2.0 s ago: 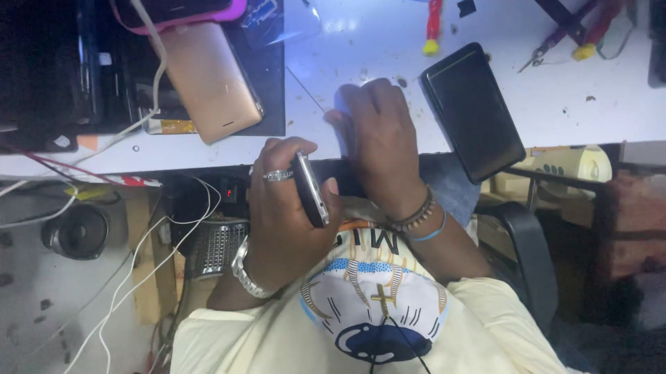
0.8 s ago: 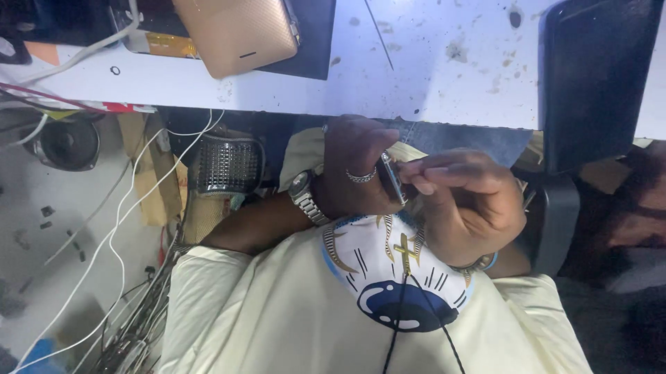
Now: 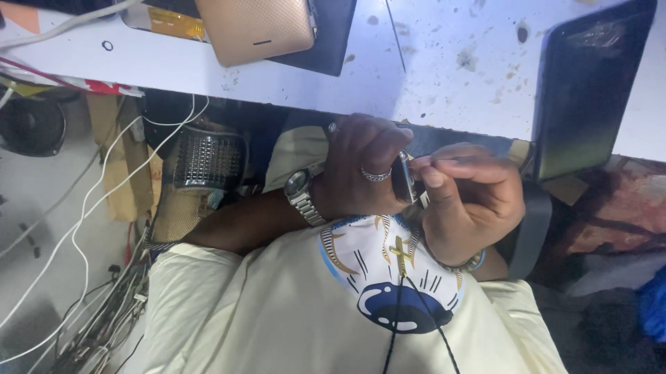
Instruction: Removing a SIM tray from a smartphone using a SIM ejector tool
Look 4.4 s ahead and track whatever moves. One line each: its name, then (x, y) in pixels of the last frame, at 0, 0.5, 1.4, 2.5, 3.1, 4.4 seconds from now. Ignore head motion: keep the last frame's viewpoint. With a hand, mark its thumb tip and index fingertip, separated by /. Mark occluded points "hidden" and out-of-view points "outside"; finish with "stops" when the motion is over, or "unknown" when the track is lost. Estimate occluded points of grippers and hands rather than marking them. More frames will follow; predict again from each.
silver-edged smartphone: (404, 178) (401, 180) (399, 181) (397, 181) (399, 181) (542, 63)
left hand: (427, 163)/(406, 138) (422, 160)/(406, 139) (418, 164)/(404, 138) (418, 162)/(403, 139) (418, 156)/(404, 141) (531, 109)/(569, 89)
right hand: (432, 167)/(447, 170) (428, 167)/(446, 166) (433, 170)/(448, 177) (427, 169)/(444, 170) (428, 162)/(444, 163) (618, 231)/(609, 223)

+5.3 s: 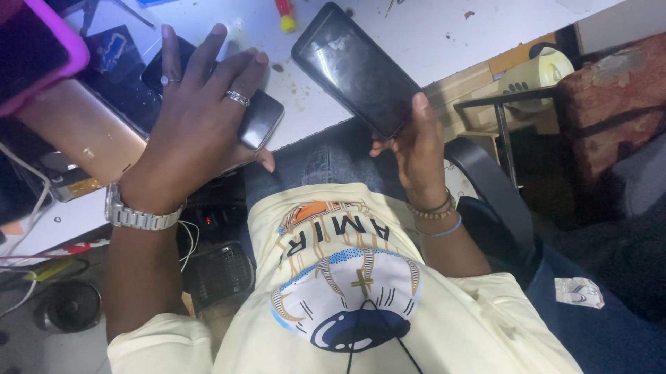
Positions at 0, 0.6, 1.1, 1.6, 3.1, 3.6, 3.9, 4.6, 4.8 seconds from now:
silver-edged smartphone: (216, 93) (201, 107) stops
black smartphone: (358, 71) (376, 91) (348, 173) (306, 161) (299, 204) (297, 202) (295, 202) (302, 206) (294, 211)
black phone case: (358, 71) (376, 91) (348, 173) (306, 161) (299, 204) (297, 202) (295, 202) (302, 206) (294, 211)
left hand: (279, 175)/(264, 61) (308, 157)/(290, 88) (377, 198)/(320, 129) (344, 213)/(274, 121) (307, 253)/(301, 164) (306, 251)/(298, 160) (306, 252)/(295, 160) (298, 250)/(311, 170) (290, 257)/(307, 174)
right hand: (415, 98)/(380, 98) (417, 130)/(412, 115) (359, 177)/(376, 183) (328, 150)/(345, 162) (335, 175)/(350, 172) (324, 200)/(337, 197) (322, 196)/(335, 200) (295, 73)/(296, 69) (284, 36)/(278, 38)

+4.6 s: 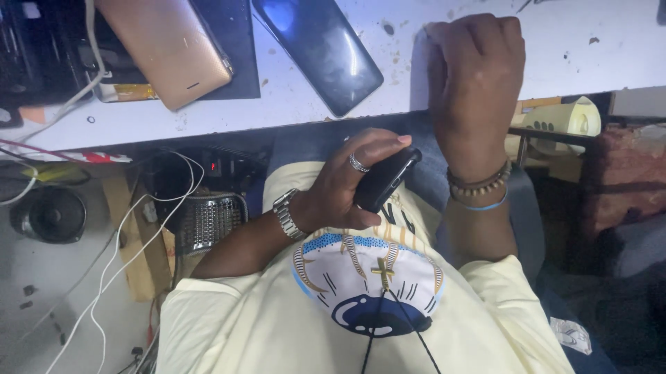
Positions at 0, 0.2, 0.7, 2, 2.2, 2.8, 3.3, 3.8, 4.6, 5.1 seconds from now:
black smartphone: (387, 180) (380, 182) (400, 212) (313, 160) (337, 88) (370, 53) (339, 44) (346, 47) (344, 56) (341, 53)
black phone case: (387, 180) (380, 182) (400, 212) (313, 160) (337, 88) (370, 53) (339, 44) (346, 47) (344, 56) (341, 53)
long thin metal needle: hidden hidden hidden hidden hidden hidden (405, 19) (405, 18) (418, 1) (410, 3)
left hand: (373, 225)/(404, 144) (367, 229)/(399, 148) (386, 259)/(423, 177) (192, 146)/(366, 137) (264, 185)/(379, 33) (388, 143)/outside (335, 128)/outside (340, 130)/outside (342, 136)/outside (331, 133)/outside
right hand: (432, 33)/(433, 29) outside (347, 2)/outside (363, 119)/(361, 98) (503, 61)/(510, 52) (472, 38)/(538, 12) (430, 5)/outside (415, 11)/(460, 4) (393, 1)/outside outside

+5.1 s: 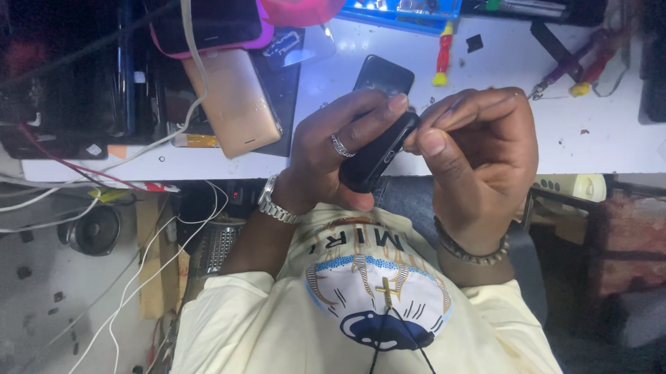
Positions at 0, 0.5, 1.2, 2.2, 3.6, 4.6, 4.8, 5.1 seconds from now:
black smartphone: (379, 152) (382, 153) (378, 162) (376, 160) (378, 248) (381, 265) (385, 261) (384, 267)
black phone case: (379, 152) (382, 153) (379, 163) (376, 160) (377, 248) (383, 256) stops
long thin metal needle: (432, 131) (451, 149) (451, 140) (432, 137) hidden hidden hidden hidden
left hand: (367, 207)/(398, 104) (368, 210)/(400, 105) (365, 219)/(398, 116) (360, 216)/(395, 116) (340, 199)/(369, 220) (346, 238)/(372, 213) (393, 278)/(362, 206) (390, 274)/(378, 217)
right hand: (427, 131)/(451, 124) (423, 142)/(457, 144) (417, 145)/(444, 141) (425, 146)/(449, 138) (425, 221)/(400, 215) (401, 240)/(402, 225) (404, 248)/(398, 227) (404, 246)/(395, 221)

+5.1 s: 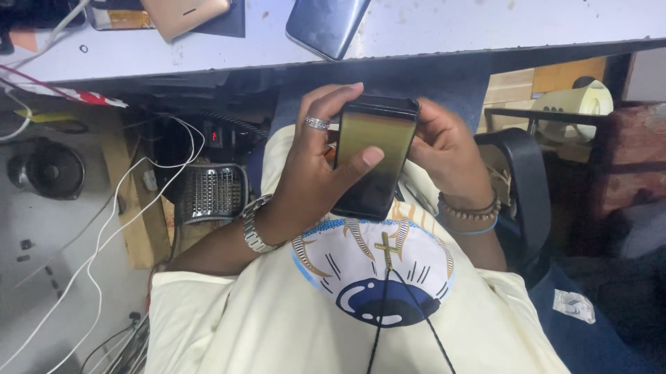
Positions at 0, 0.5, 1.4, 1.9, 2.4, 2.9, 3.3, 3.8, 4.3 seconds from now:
black smartphone: (371, 159) (381, 182) (345, 108) (364, 98) stops
black phone case: (375, 153) (378, 119) outside stops
long thin metal needle: hidden hidden hidden hidden (400, 73) (389, 68) (390, 66) (399, 47) (388, 86)
left hand: (377, 155)/(360, 91) (329, 201)/(370, 136) (296, 107)/(382, 70) (358, 146)/(376, 56) (365, 140)/(380, 56) (366, 139)/(383, 56) (360, 139)/(382, 58) (354, 136)/(385, 60) (358, 134)/(391, 63)
right hand: (395, 136)/(384, 109) (390, 131)/(385, 113) outside outside (434, 49)/(439, 63) (418, 57)/(416, 65) (404, 54)/(403, 63) (399, 48)/(407, 55) (407, 51)/(402, 80)

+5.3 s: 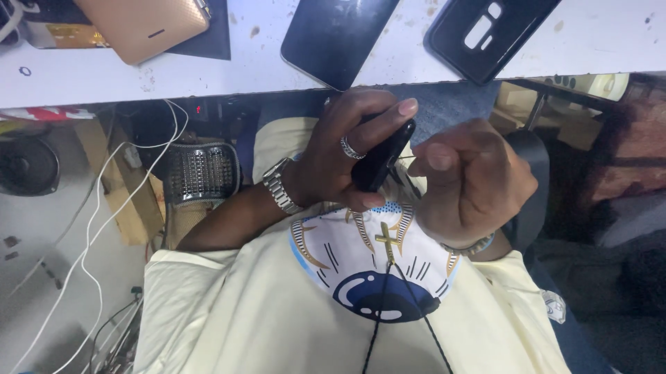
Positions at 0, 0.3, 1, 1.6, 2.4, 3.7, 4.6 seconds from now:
black smartphone: (383, 157) (387, 160) (385, 160) (386, 173) (338, 158) outside (367, 24)
long thin metal needle: (408, 157) (410, 155) (410, 155) (409, 172) (414, 164) (392, 67) outside
left hand: (374, 205)/(406, 110) (386, 208)/(408, 112) (375, 209)/(407, 114) (369, 217)/(416, 132) (374, 268)/(307, 2) (393, 105)/outside (383, 132)/outside
right hand: (443, 144)/(429, 151) (445, 118)/(425, 145) (461, 124)/(438, 143) (450, 137)/(421, 159) (440, 172)/(530, 201) (418, 96)/(440, 95) outside

